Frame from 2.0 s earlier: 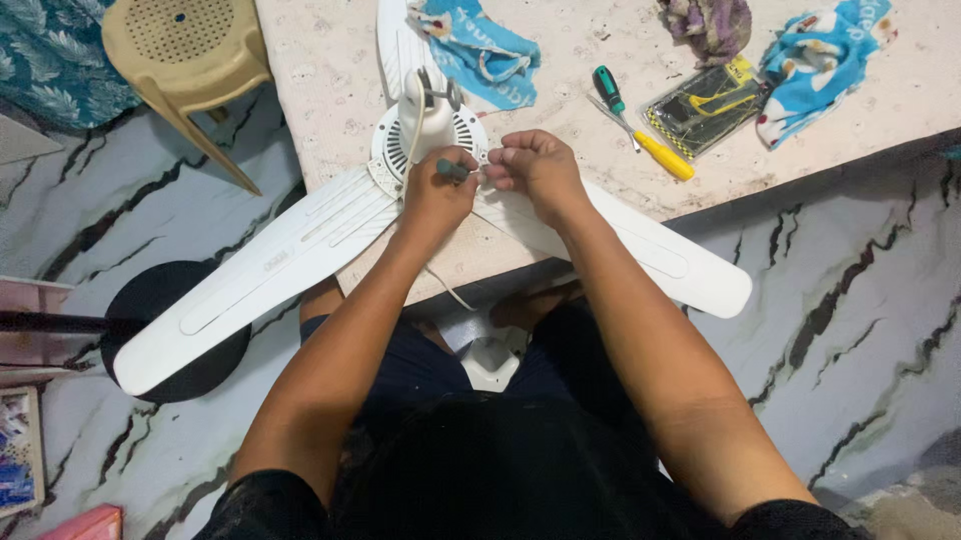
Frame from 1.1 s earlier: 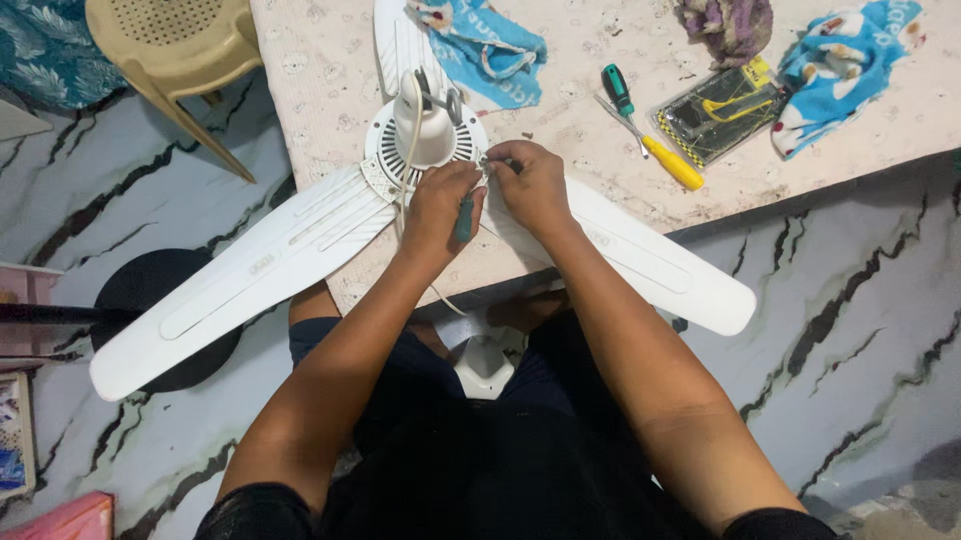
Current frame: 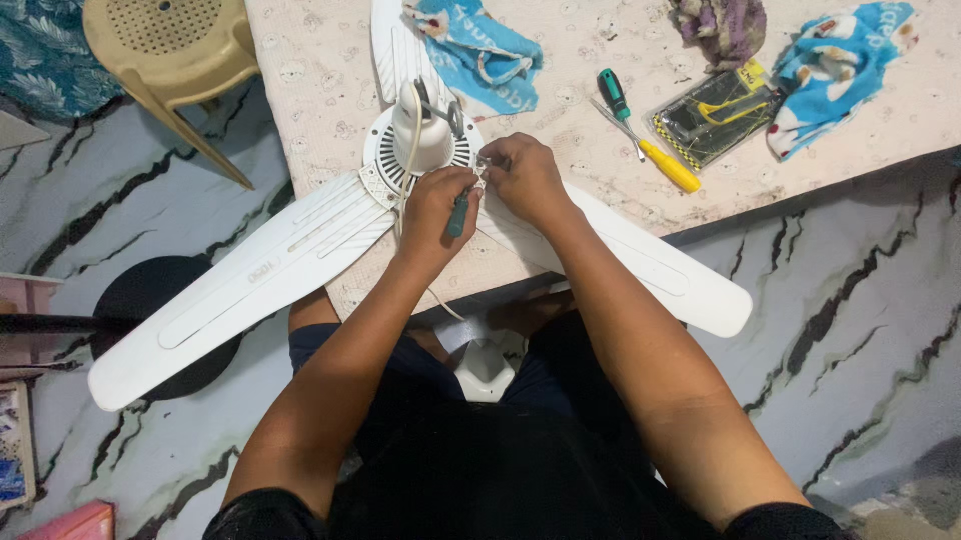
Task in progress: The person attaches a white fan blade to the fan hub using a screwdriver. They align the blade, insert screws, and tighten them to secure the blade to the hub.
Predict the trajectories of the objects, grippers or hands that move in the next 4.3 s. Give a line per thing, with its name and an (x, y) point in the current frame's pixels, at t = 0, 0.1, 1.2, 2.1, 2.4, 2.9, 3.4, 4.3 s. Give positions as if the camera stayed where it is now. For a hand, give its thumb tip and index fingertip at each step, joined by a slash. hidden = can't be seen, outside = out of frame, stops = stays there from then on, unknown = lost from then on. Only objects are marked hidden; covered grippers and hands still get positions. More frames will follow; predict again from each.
dark green-handled screwdriver: (458, 216) (457, 215) (457, 213) (455, 210) (456, 210) (457, 212) (459, 207) (486, 178)
right hand: (489, 173)/(486, 154) (488, 174)/(485, 154) (486, 172)/(485, 168) (487, 166)/(491, 144) (484, 167)/(507, 159) (485, 171)/(505, 162) (484, 163)/(506, 163) (464, 192)/(466, 172)

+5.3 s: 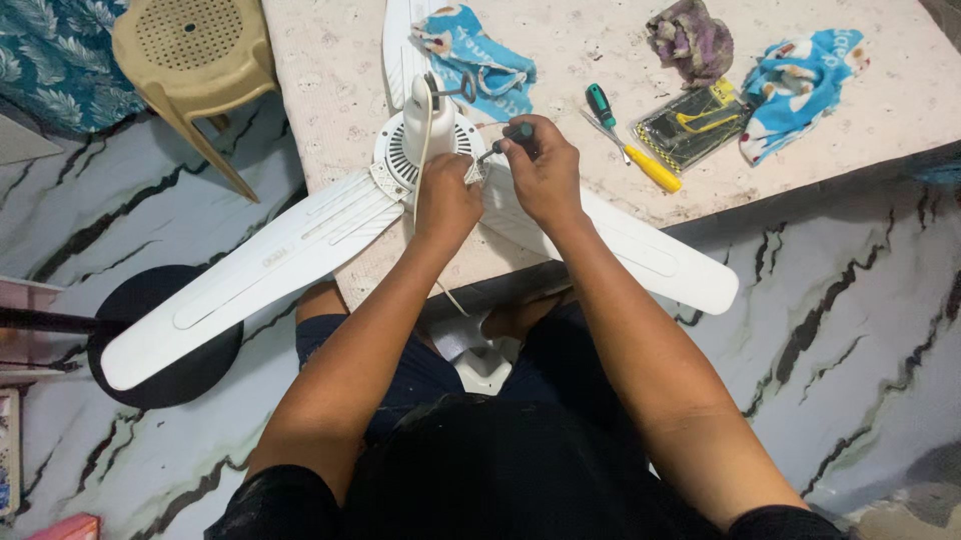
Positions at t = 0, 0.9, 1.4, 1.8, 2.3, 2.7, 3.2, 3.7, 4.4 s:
dark green-handled screwdriver: (508, 143) (507, 135) (489, 137) (484, 140) (483, 141) (486, 127) (485, 135) (496, 115) (485, 125)
left hand: (475, 187)/(472, 163) (475, 187)/(471, 162) (471, 184)/(471, 169) (477, 163)/(473, 131) (489, 149)/(491, 133) (482, 153)/(482, 148) (494, 146)/(492, 139) (481, 132)/(492, 121) (479, 132)/(490, 119)
right hand: (505, 142)/(510, 124) (510, 126)/(521, 116) (482, 130)/(485, 86) (493, 112)/(491, 86) (489, 124)/(484, 92) (471, 129)/(481, 99) (483, 121)/(489, 104) (479, 119)/(494, 93) (485, 120)/(481, 101)

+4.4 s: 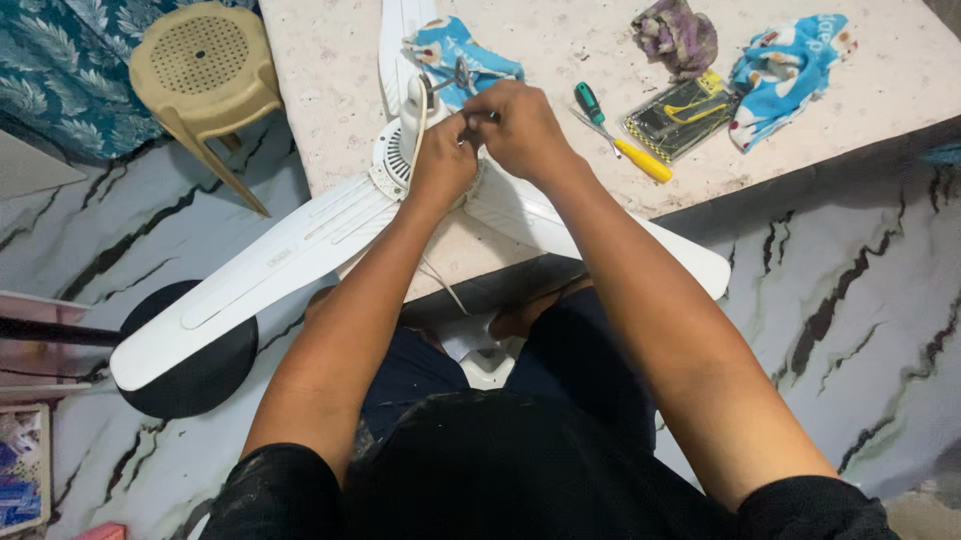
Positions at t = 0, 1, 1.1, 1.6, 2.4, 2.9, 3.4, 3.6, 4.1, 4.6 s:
right hand: (472, 122)/(468, 104) (475, 118)/(474, 108) (475, 119)/(489, 111) (476, 119)/(494, 111) (473, 122)/(488, 113) (473, 121)/(493, 112) (475, 118)/(473, 107) (473, 120)/(488, 114) (474, 118)/(471, 108) (473, 127)/(479, 116)

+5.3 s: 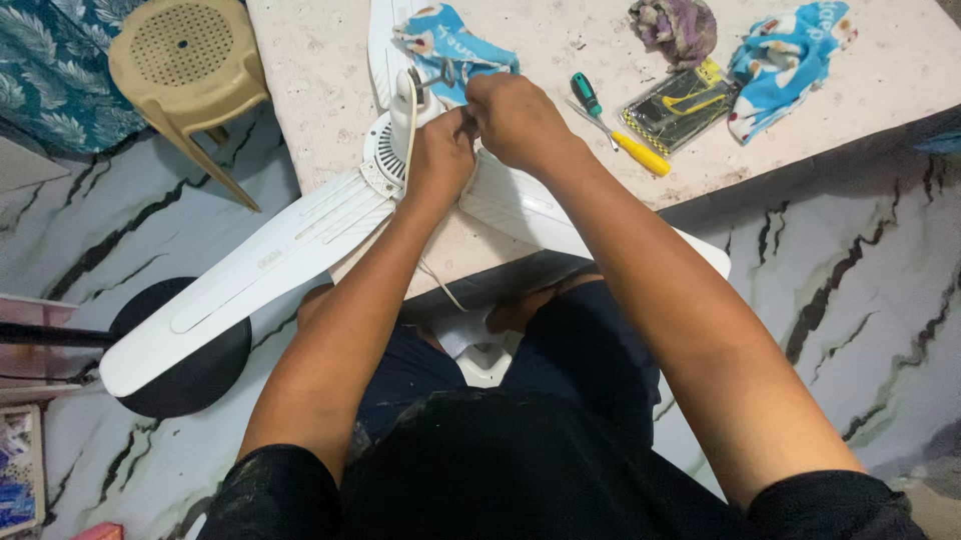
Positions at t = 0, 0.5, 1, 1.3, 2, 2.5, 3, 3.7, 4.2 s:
dark green-handled screwdriver: (471, 125) (472, 142) (475, 144) (473, 146) (474, 145) (470, 149) (469, 150) (475, 147) (475, 144)
left hand: (469, 124)/(479, 113) (459, 157)/(465, 151) (450, 167)/(464, 115) (452, 171)/(464, 121) (455, 178)/(460, 125) (453, 177)/(463, 128) (452, 180)/(460, 130) (448, 167)/(459, 125) (450, 170)/(459, 129)
right hand: (476, 107)/(478, 104) (478, 126)/(478, 112) (478, 126)/(484, 111) (475, 123)/(481, 101) (480, 122)/(490, 110) (479, 126)/(488, 113) (474, 122)/(485, 111) (480, 120)/(494, 111) (481, 127)/(480, 109)

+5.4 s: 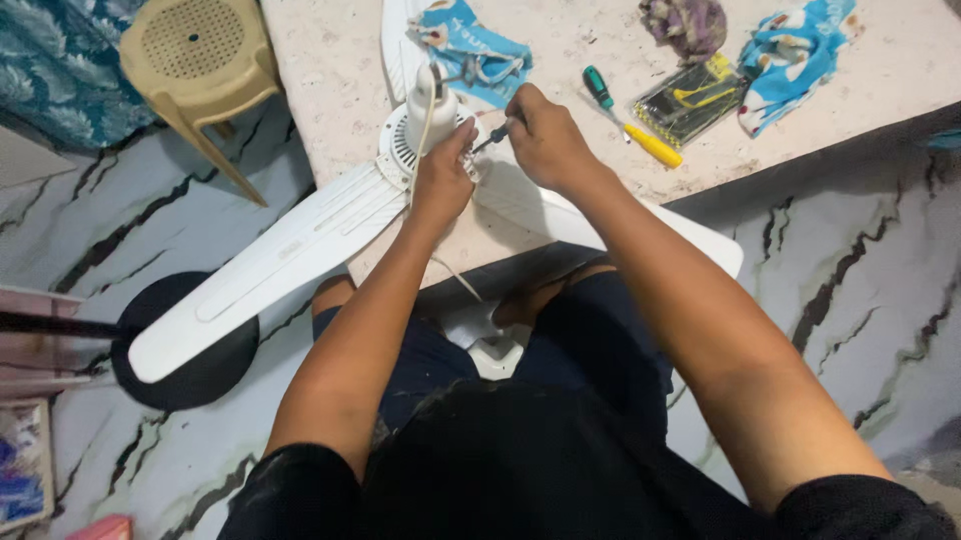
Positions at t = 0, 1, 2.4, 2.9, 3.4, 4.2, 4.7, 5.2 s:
dark green-handled screwdriver: (499, 133) (495, 152) (489, 154) (480, 153) (480, 153) (479, 151) (480, 153) (470, 163)
left hand: (455, 160)/(473, 118) (453, 162)/(471, 117) (453, 164)/(469, 120) (454, 165)/(470, 125) (454, 167)/(473, 128) (452, 169)/(470, 133) (453, 167)/(476, 130) (454, 167)/(475, 144)
right hand: (511, 122)/(516, 112) (506, 141)/(508, 134) (499, 146)/(499, 136) (486, 135)/(497, 125) (487, 132)/(491, 124) (475, 134)/(497, 126) (479, 131)/(494, 130) (481, 145)/(484, 133)

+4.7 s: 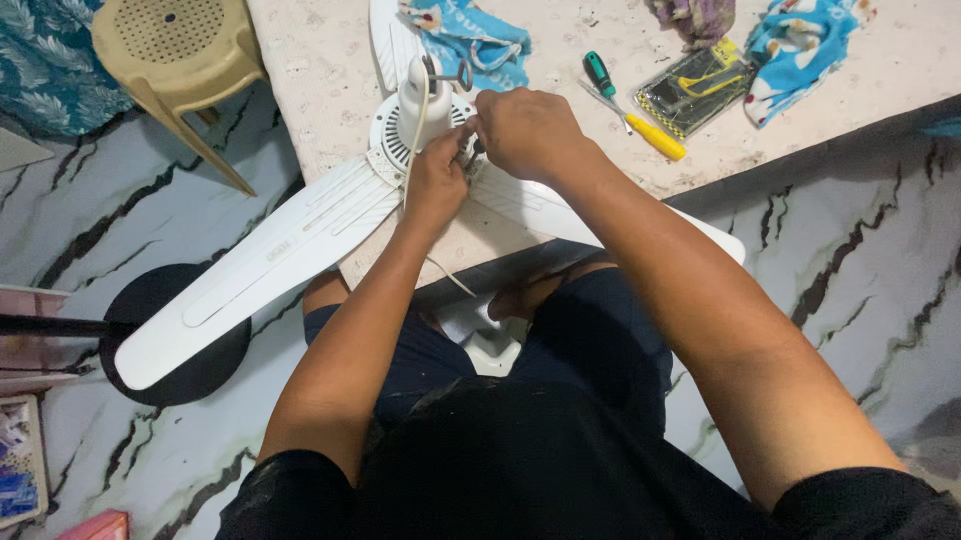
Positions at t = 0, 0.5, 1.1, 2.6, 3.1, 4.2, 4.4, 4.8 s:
dark green-handled screwdriver: (478, 145) (467, 156) (467, 154) stops
left hand: (449, 160)/(473, 121) (450, 159)/(473, 135) (456, 156)/(469, 135) stops
right hand: (477, 122)/(493, 121) (479, 138)/(482, 124) (475, 142)/(473, 129) (474, 145)/(473, 133) (473, 146)/(476, 133) (476, 140)/(478, 127) (475, 139)/(470, 115) (468, 144)/(472, 123)

